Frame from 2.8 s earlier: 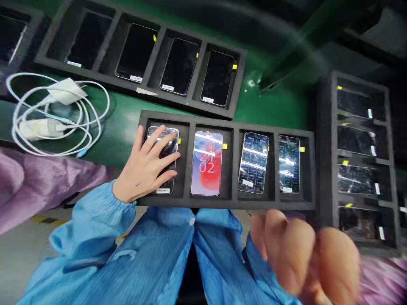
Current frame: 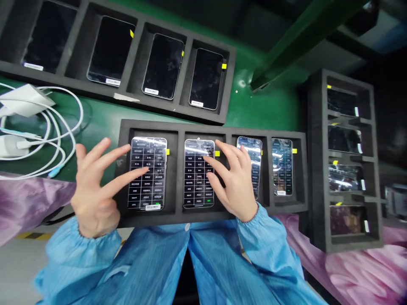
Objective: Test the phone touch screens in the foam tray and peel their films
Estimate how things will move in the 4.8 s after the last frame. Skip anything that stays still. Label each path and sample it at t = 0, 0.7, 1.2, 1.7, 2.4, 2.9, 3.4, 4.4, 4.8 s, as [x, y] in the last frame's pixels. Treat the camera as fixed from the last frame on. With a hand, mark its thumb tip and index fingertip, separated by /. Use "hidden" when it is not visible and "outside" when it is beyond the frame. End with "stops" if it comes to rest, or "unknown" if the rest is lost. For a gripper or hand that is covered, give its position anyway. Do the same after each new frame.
left hand: [109, 201]/[145, 169] [129, 176]/[140, 146] [131, 167]/[138, 142] [144, 166]/[149, 141] [154, 169]/[160, 142] [149, 185]/[161, 162] [131, 183]/[144, 159] [133, 206]/[147, 180] [153, 204]/[161, 176]
right hand: [211, 171]/[206, 160] [209, 170]/[207, 152] [202, 161]/[201, 151] [205, 159]/[204, 144] [211, 161]/[211, 147] [200, 175]/[195, 162] [200, 181]/[194, 173] [197, 188]/[191, 177] [211, 186]/[203, 178]

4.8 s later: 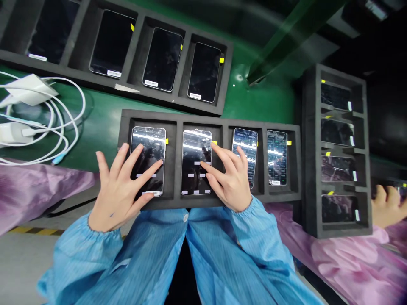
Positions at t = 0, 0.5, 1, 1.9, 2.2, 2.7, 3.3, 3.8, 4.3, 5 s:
left hand: [153, 189]/[161, 161] [142, 202]/[152, 166] [130, 213]/[145, 180] [114, 234]/[133, 198] [117, 239]/[137, 198] [125, 238]/[145, 196] [137, 234]/[159, 196] [113, 216]/[133, 167] [125, 147]/[144, 124] [155, 149]/[167, 133]
right hand: [209, 172]/[201, 166] [215, 172]/[207, 166] [197, 187]/[191, 178] [194, 201]/[186, 195] [202, 200]/[193, 196] [216, 201]/[206, 197] [218, 198]/[207, 193] [219, 193]/[210, 185] [215, 149]/[212, 139] [212, 146]/[211, 139]

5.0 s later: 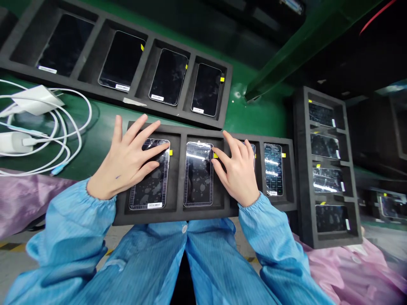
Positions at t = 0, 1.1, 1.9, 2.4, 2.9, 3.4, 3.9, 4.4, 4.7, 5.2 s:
left hand: [159, 161]/[171, 145] [135, 161]/[146, 145] [136, 162]/[146, 147] [134, 174]/[145, 154] [132, 192]/[142, 172] [131, 214]/[140, 191] [131, 235]/[133, 202] [119, 231]/[128, 210] [127, 199]/[127, 184] [147, 172]/[154, 151]
right hand: [213, 158]/[212, 151] [191, 160]/[189, 148] [188, 160]/[187, 148] [187, 169]/[186, 159] [185, 183]/[185, 174] [185, 196]/[185, 188] [184, 209]/[183, 201] [184, 215]/[186, 212] [208, 193]/[204, 180] [213, 162]/[211, 150]

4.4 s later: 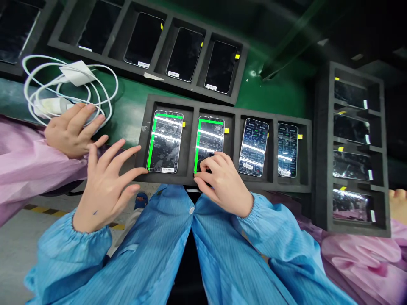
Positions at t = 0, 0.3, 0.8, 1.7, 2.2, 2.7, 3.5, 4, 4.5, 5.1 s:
left hand: [140, 180]/[147, 169] [147, 158]/[147, 146] [165, 135]/[171, 119] [179, 144]/[184, 130] [173, 164]/[178, 150] [170, 185]/[175, 169] [148, 177]/[163, 153] [143, 163]/[156, 140] [115, 138]/[131, 119] [156, 143]/[150, 115]
right hand: [196, 176]/[197, 177] [219, 161]/[215, 150] [225, 134]/[223, 125] [224, 143]/[221, 136] [222, 162]/[218, 155] [220, 180]/[217, 176] [223, 176]/[219, 173] [227, 134]/[224, 128] [227, 129]/[225, 125] [220, 168]/[212, 140]

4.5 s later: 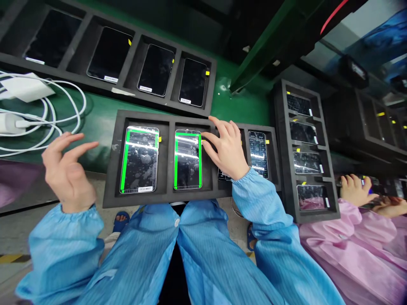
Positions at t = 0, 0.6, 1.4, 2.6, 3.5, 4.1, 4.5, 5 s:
left hand: [74, 165]/[95, 140] [128, 162]/[119, 134] [87, 162]/[81, 135] [81, 143]/[90, 122] [77, 130]/[90, 118] stops
right hand: [203, 141]/[200, 136] [200, 179]/[189, 152] [203, 186]/[198, 180] [192, 183]/[184, 171] [118, 202]/[121, 187] [123, 205]/[131, 187] [146, 198]/[148, 185] [152, 148]/[153, 140]

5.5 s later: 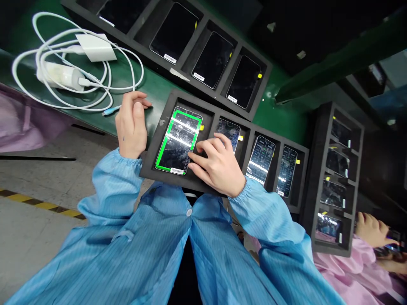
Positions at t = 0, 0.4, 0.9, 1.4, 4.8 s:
right hand: [189, 163]/[189, 156] [182, 186]/[183, 178] [201, 154]/[197, 146] [177, 125]/[177, 112] [230, 188]/[227, 188]

